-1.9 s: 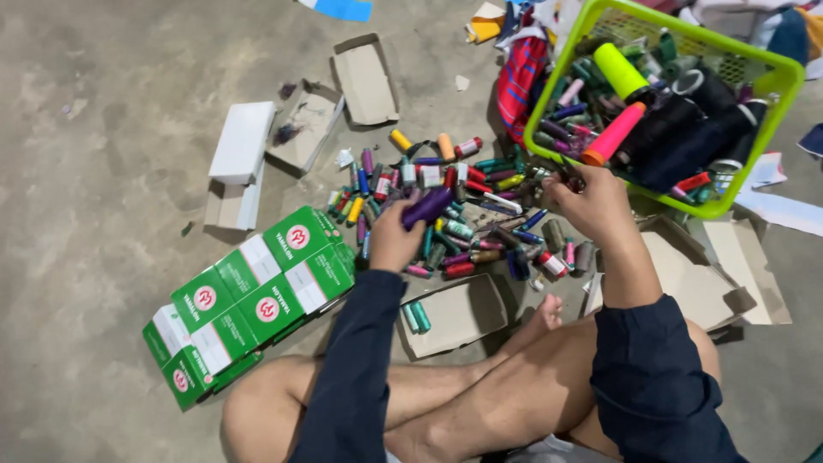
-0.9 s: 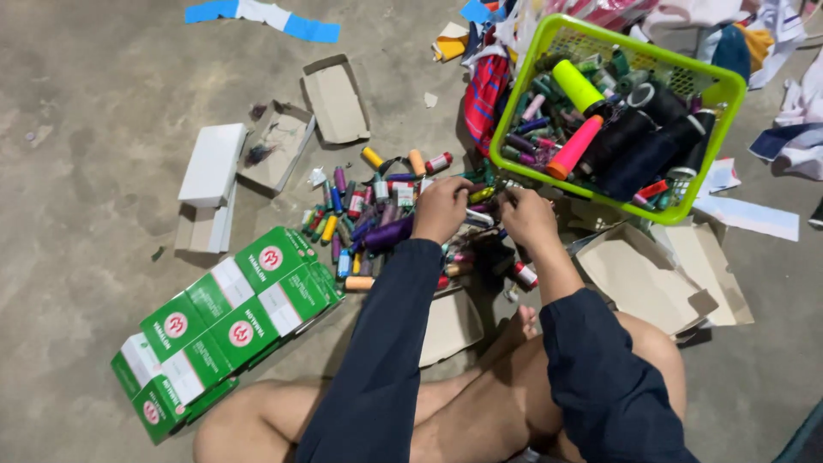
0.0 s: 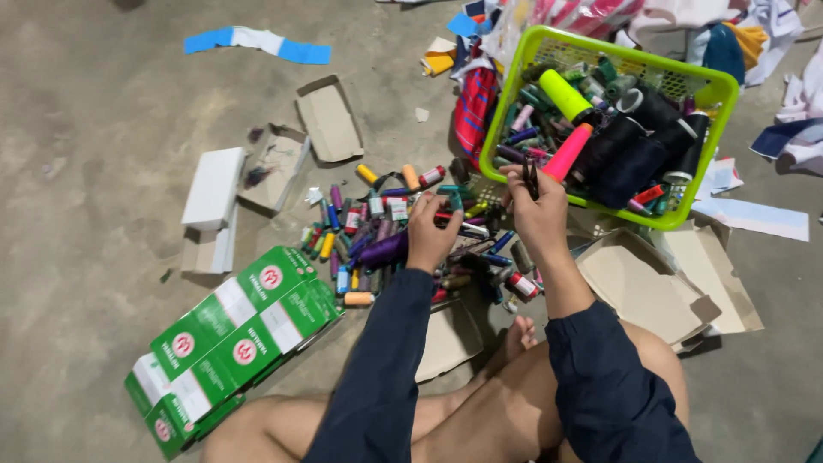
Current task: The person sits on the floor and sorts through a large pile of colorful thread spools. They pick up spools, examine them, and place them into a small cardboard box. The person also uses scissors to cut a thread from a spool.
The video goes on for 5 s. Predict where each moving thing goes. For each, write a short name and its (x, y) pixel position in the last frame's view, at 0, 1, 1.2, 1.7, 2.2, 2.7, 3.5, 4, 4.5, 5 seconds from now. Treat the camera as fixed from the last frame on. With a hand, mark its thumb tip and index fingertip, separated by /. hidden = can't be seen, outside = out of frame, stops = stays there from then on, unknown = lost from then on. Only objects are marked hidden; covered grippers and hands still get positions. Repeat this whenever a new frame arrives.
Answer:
thread snip scissors: (530, 177) (423, 327) (413, 316) (412, 310) (413, 307) (436, 284) (442, 279) (438, 284) (427, 291) (403, 308)
small teal thread spool: (451, 197) (415, 308) (409, 303) (408, 302) (411, 296) (455, 248) stops
left hand: (461, 215)/(449, 206) (396, 348)/(386, 310) (388, 326)/(384, 313) (355, 304)/(358, 304) (390, 323)/(380, 301) (358, 303)/(359, 302) (367, 307)/(364, 292) (369, 308)/(369, 294) (372, 307)/(373, 296) (388, 310)/(387, 299)
right hand: (513, 176)/(500, 172) (396, 341)/(387, 321) (395, 330)/(386, 310) (398, 321)/(389, 305) (398, 320)/(389, 305) (419, 299)/(425, 282) (432, 288)/(440, 288) (435, 268)/(434, 291) (410, 292)/(419, 280) (389, 313)/(387, 302)

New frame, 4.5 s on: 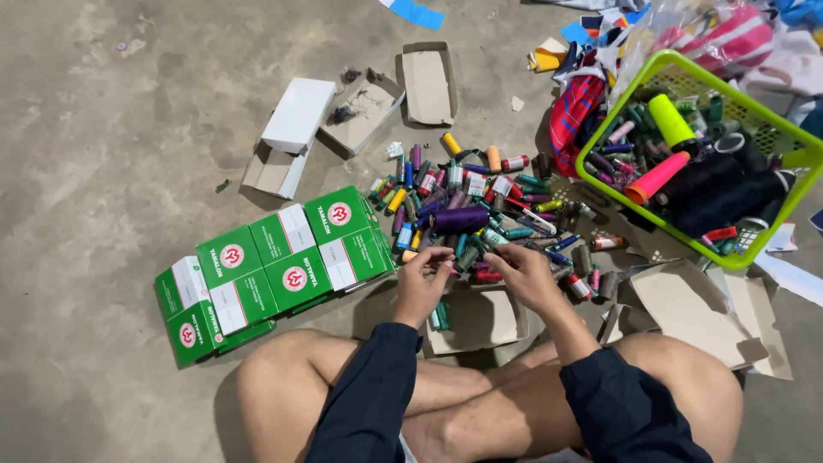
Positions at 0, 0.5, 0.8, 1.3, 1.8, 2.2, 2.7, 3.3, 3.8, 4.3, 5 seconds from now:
large purple thread spool: (460, 219) (460, 219) (460, 219) (460, 219) (460, 219) (460, 219) (469, 221) (443, 212) (440, 206) (432, 209) (443, 218)
thread snip scissors: (502, 261) (484, 269) (483, 270) (479, 271) (535, 240) (615, 244) hidden hidden hidden hidden hidden
left hand: (448, 262)/(452, 252) (467, 267)/(466, 257) (466, 267)/(467, 259) (463, 266)/(466, 259) (460, 266)/(455, 243) (464, 264)/(470, 263) (464, 243)/(467, 211) (431, 224)/(431, 226) (435, 231)/(422, 220) (444, 238)/(415, 224) (445, 240)/(429, 224)
right hand: (488, 258)/(492, 250) (470, 270)/(467, 260) (468, 275)/(467, 263) (468, 276)/(470, 261) (519, 245)/(533, 230) (609, 255)/(607, 251) (582, 261)/(578, 285) (576, 251)/(575, 279) (576, 256)/(575, 283) (576, 258)/(575, 283) (568, 269)/(567, 265)

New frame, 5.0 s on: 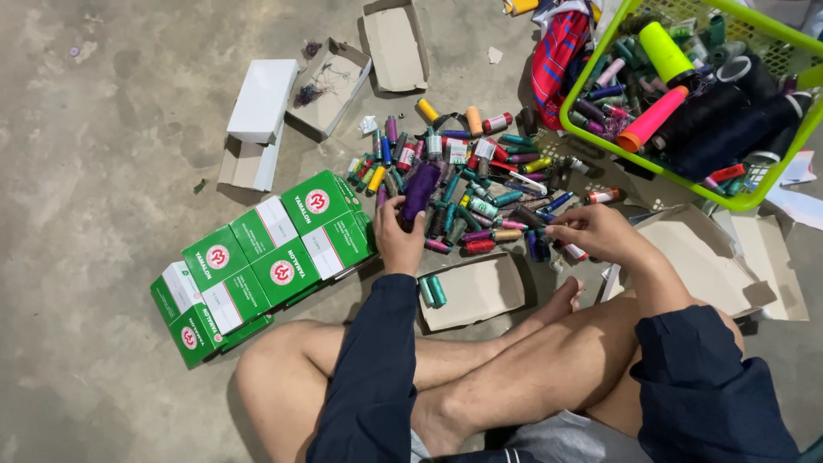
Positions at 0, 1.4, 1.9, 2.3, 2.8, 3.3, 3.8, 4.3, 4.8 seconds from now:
large purple thread spool: (419, 190) (447, 188) stops
thread snip scissors: hidden (540, 220) (497, 234) (487, 236) (484, 239) (451, 272) (466, 291) (451, 299) (464, 291)
mint green labeled thread spool: (482, 207) (477, 197) (433, 241) (443, 250) (443, 255) (448, 274) (451, 288) (441, 297) (446, 297)
left hand: (421, 214)/(402, 200) (472, 212)/(476, 188) (432, 254)/(424, 237) (447, 263)/(438, 244) (445, 264)/(436, 245) (422, 283)/(413, 268) (435, 306)/(425, 274) (430, 307)/(424, 272) (428, 288)/(421, 264)
right hand: (548, 231)/(550, 225) (545, 216)/(550, 211) (481, 243)/(475, 219) (458, 248)/(460, 239) (459, 253)/(460, 242) (455, 288)/(460, 276) (460, 308)/(462, 293) (451, 316)/(441, 288) (460, 311)/(457, 279)

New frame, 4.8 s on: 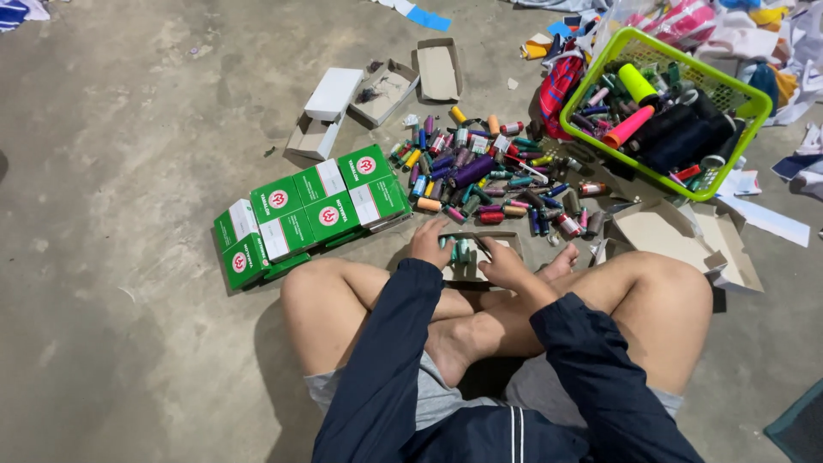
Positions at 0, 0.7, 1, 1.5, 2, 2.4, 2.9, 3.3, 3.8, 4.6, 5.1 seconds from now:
thread snip scissors: (482, 247) (497, 263) (540, 309) (500, 292) (474, 283) (477, 275) (470, 268) (475, 269) (466, 263) (473, 274) (487, 275)
left hand: (453, 239)/(449, 219) (448, 253)/(450, 239) (456, 262)/(457, 246) (441, 290)/(439, 279) (425, 269)/(428, 241) (426, 261)/(426, 229) (427, 260)/(432, 236) (425, 258)/(430, 237) (415, 252)/(420, 237) (438, 257)/(443, 241) (427, 247)/(434, 235)
right hand: (478, 262)/(477, 239) (494, 280)/(497, 248) (541, 320)/(551, 297) (505, 303)/(497, 286) (467, 286)/(464, 279) (486, 260)/(481, 262) (461, 265)/(464, 261) (476, 251)/(477, 257) (464, 255)/(458, 254) (468, 273)/(462, 267) (483, 276)/(475, 268)

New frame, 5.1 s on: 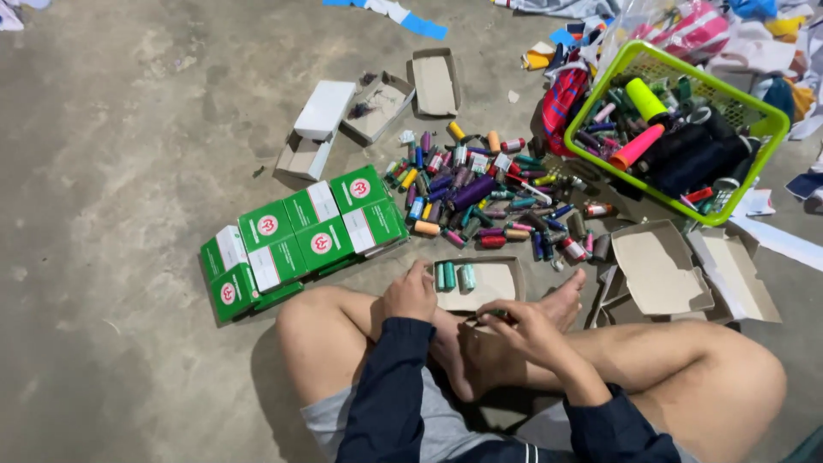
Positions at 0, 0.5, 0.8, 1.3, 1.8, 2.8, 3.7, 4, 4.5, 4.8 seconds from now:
thread snip scissors: (489, 318) (481, 310) (482, 316) (514, 355) (596, 405) (625, 290) hidden hidden hidden hidden
left hand: (425, 280)/(432, 266) (425, 279)/(433, 264) (424, 284)/(432, 269) (426, 317)/(426, 296) (512, 375)/(520, 350) (533, 269)/(539, 270) (571, 252)/(575, 241) (555, 255)/(567, 244) (542, 252)/(544, 246) (532, 237)/(537, 233)
right hand: (484, 318)/(475, 309) (476, 312)/(468, 302) (478, 319)/(468, 310) (507, 355)/(497, 341) (590, 422)/(616, 405) (577, 284)/(569, 272) (614, 231)/(599, 219) (608, 230)/(601, 226) (576, 225)/(568, 227) (590, 228)/(589, 225)

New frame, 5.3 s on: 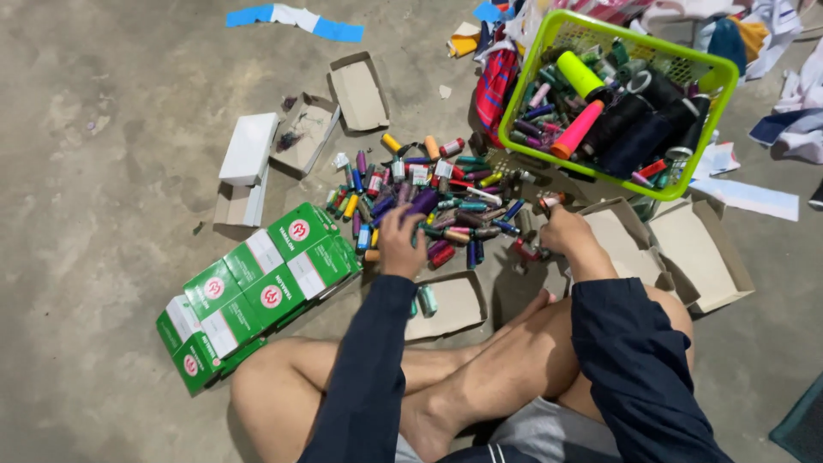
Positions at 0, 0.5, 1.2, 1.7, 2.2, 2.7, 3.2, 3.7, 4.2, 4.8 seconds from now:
large purple thread spool: (420, 207) (420, 207) (420, 207) (420, 207) (420, 207) (420, 207) (420, 207) (420, 207) (434, 202) (437, 197)
left hand: (418, 231)/(421, 219) (390, 247)/(387, 234) (390, 242)/(383, 226) (391, 238)/(388, 225) (378, 275)/(378, 267) (391, 267)/(389, 254) (387, 269)/(381, 262) (392, 261)/(393, 247) (399, 259)/(401, 247) (402, 261)/(404, 248)
right hand: (543, 227)/(553, 217) (539, 233)/(538, 227) (530, 242)/(526, 240) (502, 246)/(494, 248) (488, 247)/(483, 252) (446, 233)/(433, 220) (430, 260)/(407, 224) (429, 255)/(405, 214) (434, 236)/(436, 226) (442, 219)/(443, 205)

